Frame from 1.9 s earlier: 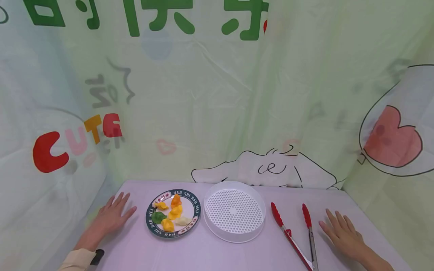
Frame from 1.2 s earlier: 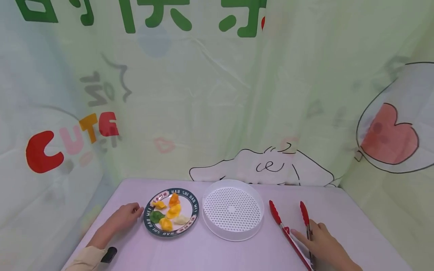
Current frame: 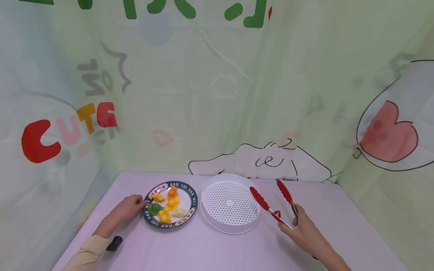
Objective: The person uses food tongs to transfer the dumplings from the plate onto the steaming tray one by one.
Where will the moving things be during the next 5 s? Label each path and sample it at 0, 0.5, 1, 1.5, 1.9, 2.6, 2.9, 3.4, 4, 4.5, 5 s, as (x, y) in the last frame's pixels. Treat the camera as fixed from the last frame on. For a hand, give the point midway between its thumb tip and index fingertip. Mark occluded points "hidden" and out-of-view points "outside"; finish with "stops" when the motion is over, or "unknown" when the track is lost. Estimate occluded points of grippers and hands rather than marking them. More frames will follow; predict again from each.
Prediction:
red-tipped metal tongs: (287, 213) (249, 214) (215, 212) (206, 214) (206, 214) (208, 209) (221, 201) (245, 204) (244, 204) (232, 195) (205, 202)
white dumpling: (180, 213) (180, 213) (180, 213) (180, 213) (181, 211) (182, 204) (191, 189) (221, 193) (220, 196) stops
right hand: (295, 216) (255, 213) (225, 215) (216, 218) (216, 219) (220, 214) (232, 204) (255, 206) (255, 207) (242, 197) (217, 204)

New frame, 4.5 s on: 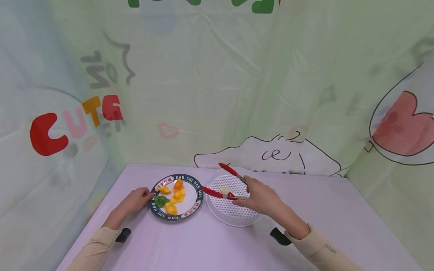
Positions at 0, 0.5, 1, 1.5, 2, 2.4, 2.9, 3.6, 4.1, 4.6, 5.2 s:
red-tipped metal tongs: (237, 189) (211, 196) (204, 199) (203, 199) (206, 198) (215, 195) (238, 187) (262, 194) (262, 195) (256, 188) (214, 209)
yellow dumpling: (178, 196) (178, 196) (178, 196) (178, 196) (179, 194) (187, 187) (210, 176) (235, 183) (234, 187) stops
right hand: (248, 191) (222, 198) (215, 203) (214, 203) (217, 202) (226, 198) (250, 190) (273, 197) (274, 198) (266, 193) (225, 212)

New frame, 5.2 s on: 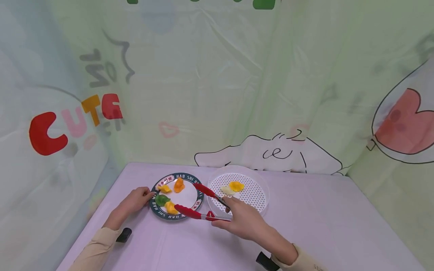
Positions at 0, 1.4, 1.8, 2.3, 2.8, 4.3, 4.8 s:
red-tipped metal tongs: (215, 209) (196, 213) (200, 212) (222, 202) (250, 201) (241, 192) (216, 187)
yellow dumpling: (172, 208) (172, 205) (174, 202) (192, 189) (222, 190) (231, 198) (231, 198)
right hand: (226, 212) (208, 218) (212, 217) (233, 207) (261, 206) (253, 196) (227, 189)

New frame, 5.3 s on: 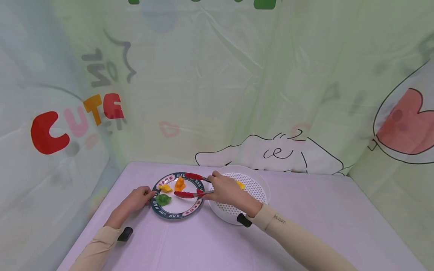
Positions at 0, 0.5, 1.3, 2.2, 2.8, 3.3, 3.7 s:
red-tipped metal tongs: (204, 187) (202, 187) (203, 188) (245, 183) (268, 198) (267, 199) (255, 189)
orange dumpling: (180, 184) (180, 184) (183, 184) (221, 174) (246, 194) (246, 197) (248, 202)
right hand: (216, 190) (214, 191) (214, 192) (259, 187) (282, 204) (280, 204) (269, 194)

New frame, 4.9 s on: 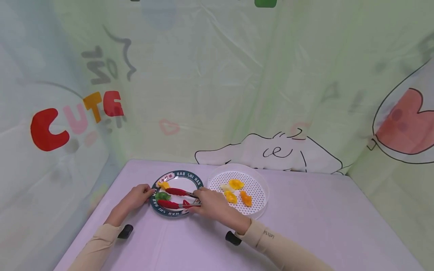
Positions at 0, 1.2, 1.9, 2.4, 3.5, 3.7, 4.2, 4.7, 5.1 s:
red-tipped metal tongs: (190, 200) (193, 199) (241, 185) (272, 190) (270, 189) (266, 187) (227, 184) (194, 192) (188, 192)
green dumpling: (163, 196) (166, 193) (214, 173) (249, 184) (248, 188) stops
right hand: (200, 204) (204, 201) (255, 189) (285, 197) (284, 197) (278, 193) (239, 189) (207, 195) (200, 196)

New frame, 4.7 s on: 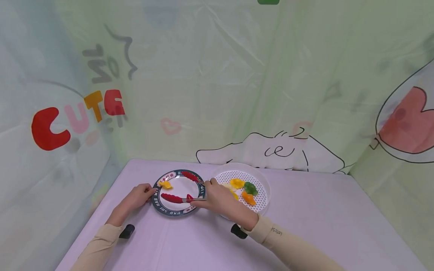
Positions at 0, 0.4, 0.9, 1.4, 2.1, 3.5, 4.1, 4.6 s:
red-tipped metal tongs: (196, 191) (190, 191) (188, 191) (192, 193) (210, 190) (265, 196) (252, 193) (201, 214)
yellow dumpling: (165, 184) (165, 184) (166, 186) (168, 186) (183, 180) (240, 187) stops
right hand: (209, 195) (202, 195) (200, 195) (204, 196) (222, 194) (278, 202) (262, 197) (215, 216)

